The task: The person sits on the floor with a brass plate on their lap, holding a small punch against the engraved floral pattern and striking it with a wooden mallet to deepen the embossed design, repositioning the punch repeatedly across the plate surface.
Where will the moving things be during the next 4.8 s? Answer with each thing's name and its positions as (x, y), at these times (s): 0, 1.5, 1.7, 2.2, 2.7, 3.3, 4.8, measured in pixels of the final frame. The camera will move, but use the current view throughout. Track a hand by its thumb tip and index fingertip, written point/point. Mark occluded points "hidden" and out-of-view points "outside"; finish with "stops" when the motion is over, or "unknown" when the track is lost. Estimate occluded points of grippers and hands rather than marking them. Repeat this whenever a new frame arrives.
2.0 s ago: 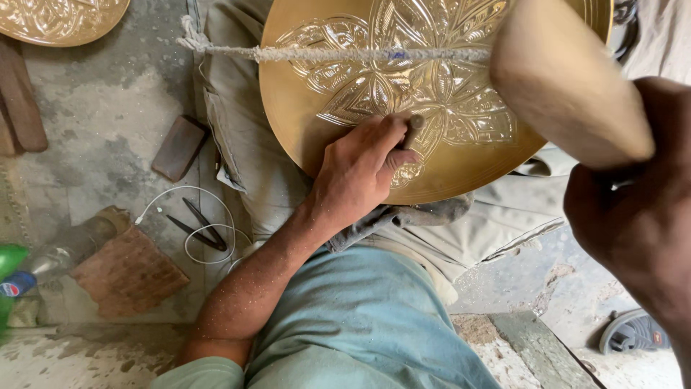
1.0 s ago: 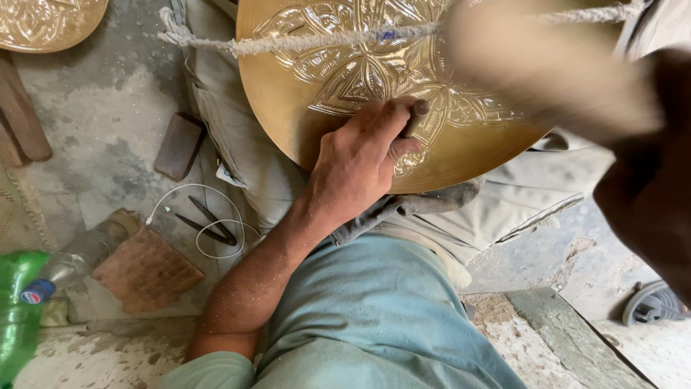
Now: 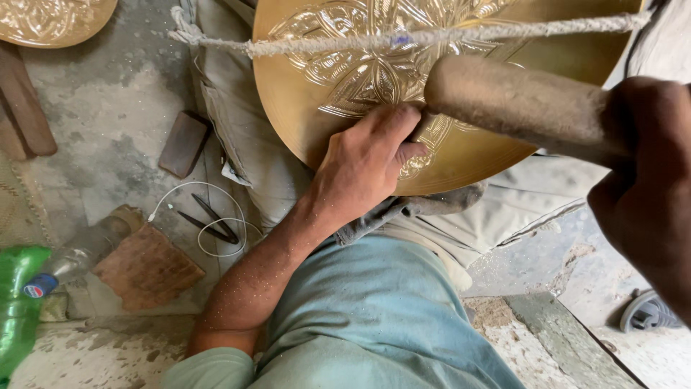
wooden mallet: (572, 117) (619, 164) (606, 155) (584, 119) (528, 105) (602, 169) (483, 101)
small metal punch: (419, 124) (408, 122) (429, 132) (430, 130) (382, 147) (433, 140) (375, 149)
left hand: (423, 145)/(417, 116) (416, 154)/(409, 114) (423, 154)/(432, 117) (423, 152)/(437, 116) (407, 151)/(387, 131) (419, 164)/(432, 127) (398, 156)/(370, 157)
right hand: (621, 154)/(618, 124) (592, 206)/(630, 166) (620, 193)/(649, 150) (602, 156)/(625, 108) (595, 128)/(561, 63) (631, 200)/(638, 156) (560, 118)/(519, 72)

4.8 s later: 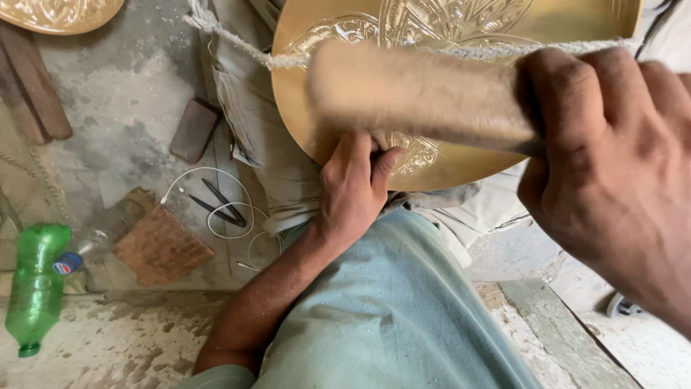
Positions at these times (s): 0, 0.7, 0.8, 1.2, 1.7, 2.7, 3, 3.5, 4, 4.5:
wooden mallet: (486, 104) (523, 204) (555, 210) (524, 213) (527, 183) (562, 158) (558, 126) (556, 197) (557, 191) (510, 117)
small metal punch: (380, 142) (441, 155) (447, 162) (427, 143) (397, 139) (387, 128) (389, 128) (426, 157) (391, 129) (381, 123)
left hand: (403, 149)/(375, 149) (411, 163)/(443, 150) (418, 162)/(448, 155) (411, 155)/(428, 139) (401, 152)/(404, 132) (398, 148)/(385, 116) (398, 150)/(392, 115) (398, 164)/(436, 148) (403, 151)/(400, 112) (392, 145)/(377, 115)
right hand: (558, 123)/(522, 79) (536, 230)/(554, 199) (522, 241)/(551, 210) (508, 234)/(539, 212) (543, 203)/(556, 156) (556, 202)/(588, 166) (544, 180)/(580, 138) (516, 230)/(552, 199) (523, 233)/(567, 199) (543, 143)/(563, 99)

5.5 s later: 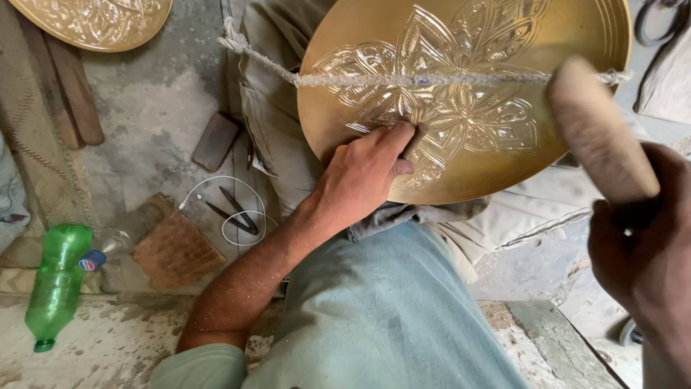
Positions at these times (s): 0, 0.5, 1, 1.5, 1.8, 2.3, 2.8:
wooden mallet: (613, 151) (495, 136) (477, 140) (484, 119) (515, 141) (542, 204) (578, 196)
small metal punch: (410, 139) (378, 150) (365, 164) (363, 152) (372, 155) (412, 150) (226, 166)
left hand: (414, 164)/(410, 135) (399, 161)/(382, 138) (391, 159)/(368, 158) (386, 158)/(359, 160) (391, 161)/(369, 155) (409, 169)/(407, 147) (245, 153)/(227, 144)
right hand: (612, 201)/(625, 155) (539, 142)/(534, 103) (524, 141)/(505, 84) (510, 123)/(513, 82) (515, 124)/(504, 78) (553, 211)/(551, 168) (536, 192)/(562, 185)

